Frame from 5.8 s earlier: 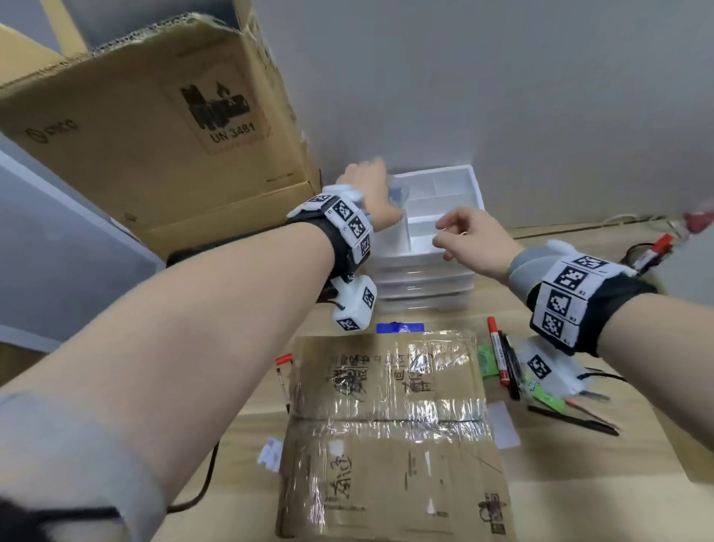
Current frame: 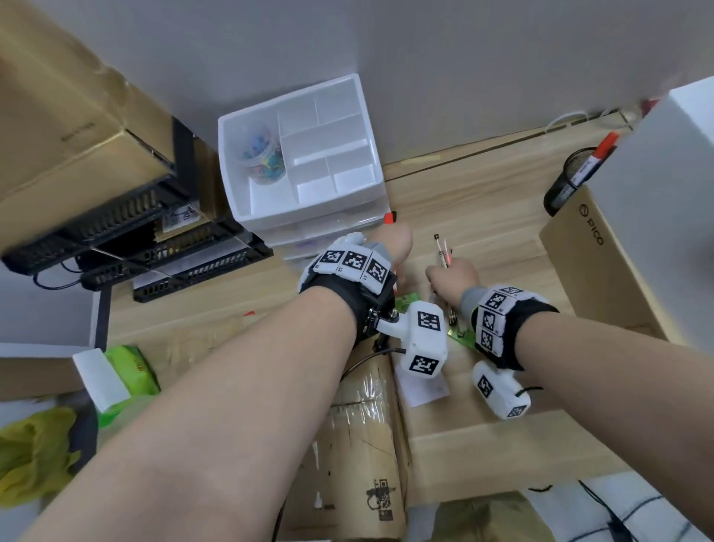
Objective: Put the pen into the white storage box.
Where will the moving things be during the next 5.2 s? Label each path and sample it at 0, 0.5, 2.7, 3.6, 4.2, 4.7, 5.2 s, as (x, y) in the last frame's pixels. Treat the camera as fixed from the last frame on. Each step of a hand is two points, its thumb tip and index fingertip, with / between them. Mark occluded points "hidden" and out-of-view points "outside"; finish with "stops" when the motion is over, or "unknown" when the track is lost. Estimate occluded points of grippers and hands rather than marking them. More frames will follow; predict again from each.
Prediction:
bunch of pens with red-and-white marker: (443, 259) (436, 255) (347, 230) (271, 223) (302, 258) (315, 256) hidden
translucent plastic drawer: (324, 227) (324, 227) (317, 232) (312, 250) (300, 263) (319, 258) (317, 240)
left hand: (405, 237)/(408, 247) (420, 241)/(421, 261) (263, 237)/(266, 241) (281, 277)/(279, 278) (280, 279)/(263, 246) (296, 278)/(266, 225) (265, 232)/(273, 227)
right hand: (431, 277)/(432, 283) (413, 216)/(419, 241) (365, 201)/(359, 196) (270, 237)/(277, 241) (308, 259)/(313, 235) (345, 276)/(330, 203) (358, 218)/(341, 204)

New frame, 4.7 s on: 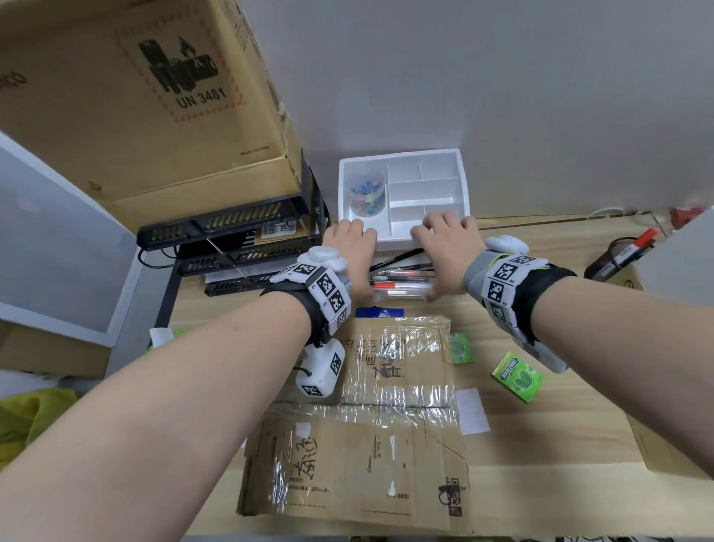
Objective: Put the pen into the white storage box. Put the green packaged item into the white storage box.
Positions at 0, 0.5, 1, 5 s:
green Doublemint gum packs: (518, 377) (518, 377) (518, 377) (481, 420)
translucent plastic drawer: (399, 282) (399, 267) (396, 258) (396, 258)
left hand: (383, 294)/(365, 246) (362, 252)/(368, 249) (355, 242)/(368, 245) (477, 326)/(483, 330)
right hand: (424, 300)/(421, 238) (440, 255)/(427, 241) (440, 239)/(423, 237) (486, 425)/(473, 396)

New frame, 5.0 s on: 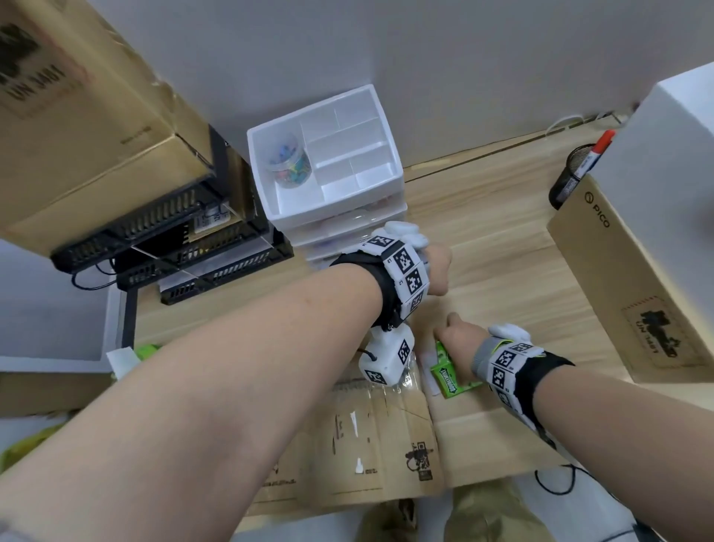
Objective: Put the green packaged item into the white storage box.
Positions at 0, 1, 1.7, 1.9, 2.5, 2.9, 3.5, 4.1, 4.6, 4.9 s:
green Doublemint gum packs: (451, 373) (383, 206) (368, 196) (379, 193) (375, 191) (384, 203) (383, 260) (361, 248) (382, 265) (379, 254)
pale lilac note pad: (428, 374) (348, 208) (294, 178) (300, 186) (309, 187) (308, 184) (291, 179) stops
translucent plastic drawer: hidden hidden (318, 247) (318, 247) (318, 247) (318, 247) (318, 247) (318, 247) (318, 247) (336, 245)
left hand: (433, 276)/(437, 280) (321, 205)/(323, 199) (262, 164)/(273, 166) (275, 177)/(272, 182) (289, 198)/(288, 201) (299, 203)/(301, 200) (321, 203)/(302, 208) (323, 202)/(311, 204) stops
right hand: (464, 374)/(449, 348) (376, 220)/(369, 201) (365, 209)/(358, 193) (376, 205)/(369, 190) (371, 203)/(365, 188) (381, 216)/(373, 199) (389, 268)/(383, 253) (360, 249)/(351, 242) (380, 272)/(379, 257) (383, 265)/(379, 248)

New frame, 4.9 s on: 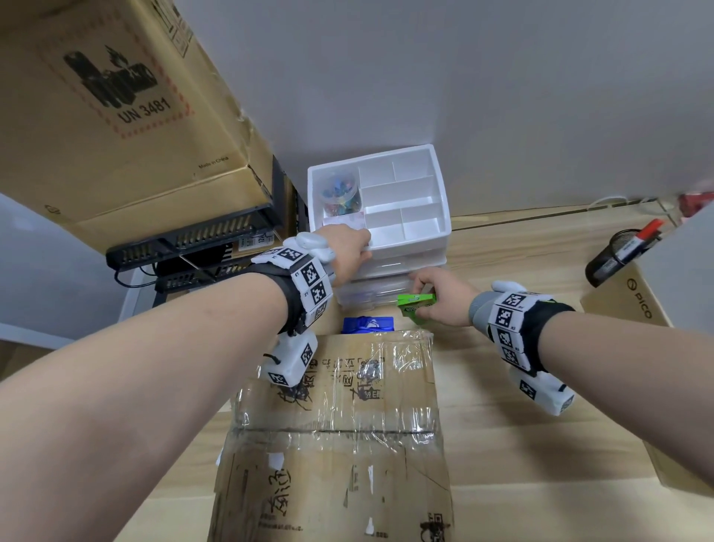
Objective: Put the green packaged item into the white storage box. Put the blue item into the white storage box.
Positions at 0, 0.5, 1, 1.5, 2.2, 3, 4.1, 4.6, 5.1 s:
green Doublemint gum packs: (415, 304) (415, 317) (398, 291) (400, 293) (399, 293) (401, 290) hidden hidden hidden
bunch of black and red pens: (231, 360) (231, 360) (231, 360) (231, 360) (231, 360) (231, 360) (231, 360) (231, 360) (274, 339)
translucent plastic drawer: (382, 295) (383, 308) (367, 305) (367, 305) (367, 305) (367, 307) (390, 294) stops
left hand: (370, 246)/(357, 245) (364, 247)/(357, 244) (363, 249)/(356, 245) (368, 245)/(357, 245) (367, 245)/(358, 243) (368, 243)/(357, 241) (363, 299)/(358, 292) (242, 335)/(232, 331) (247, 375)/(269, 335)
right hand: (416, 315)/(416, 298) (421, 323)/(414, 313) (404, 288)/(395, 277) (413, 288)/(403, 278) (431, 297)/(422, 290) (400, 311)/(412, 313) (401, 330)/(404, 325) (377, 348)/(382, 321) (383, 356)/(383, 323)

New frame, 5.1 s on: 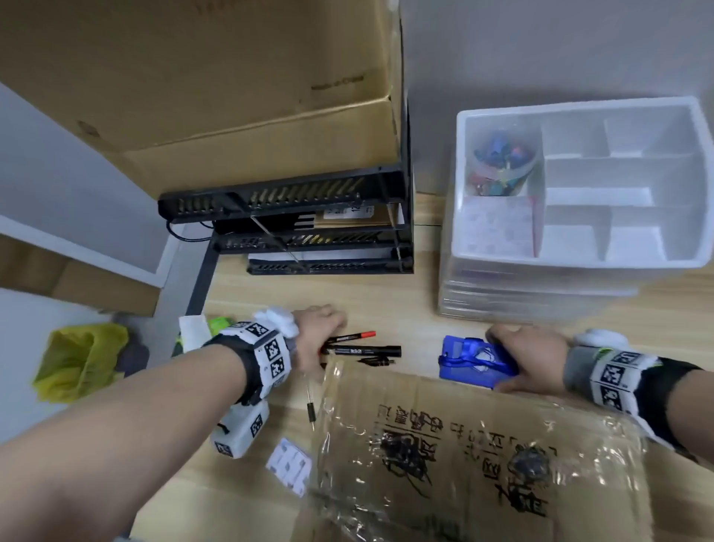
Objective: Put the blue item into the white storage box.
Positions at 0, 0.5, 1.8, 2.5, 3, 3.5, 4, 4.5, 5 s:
blue badge holder with lanyard: (475, 361) (475, 360) (484, 364) (609, 379) (696, 137) (605, 170) (593, 175) (620, 177) (620, 177)
bunch of black and red pens: (361, 349) (371, 343) (349, 350) (367, 302) (495, 255) (488, 304) (493, 318) (493, 328) (497, 319)
translucent plastic drawer: (552, 279) (552, 279) (552, 279) (552, 279) (552, 279) (552, 279) (552, 279) (538, 287) (532, 291)
left hand: (312, 372)/(339, 324) (342, 351)/(344, 340) (311, 369)/(309, 363) (330, 315)/(330, 304) (428, 270)/(421, 274) (439, 310)/(431, 308) (442, 320)/(433, 315) (450, 327)/(433, 316) (451, 318)/(434, 312)
right hand: (490, 389)/(490, 340) (493, 381)/(489, 334) (502, 391)/(505, 345) (649, 393)/(655, 381) outside (713, 162)/(691, 175) (670, 182)/(675, 172) (591, 297)/(575, 281) (579, 306)/(574, 286)

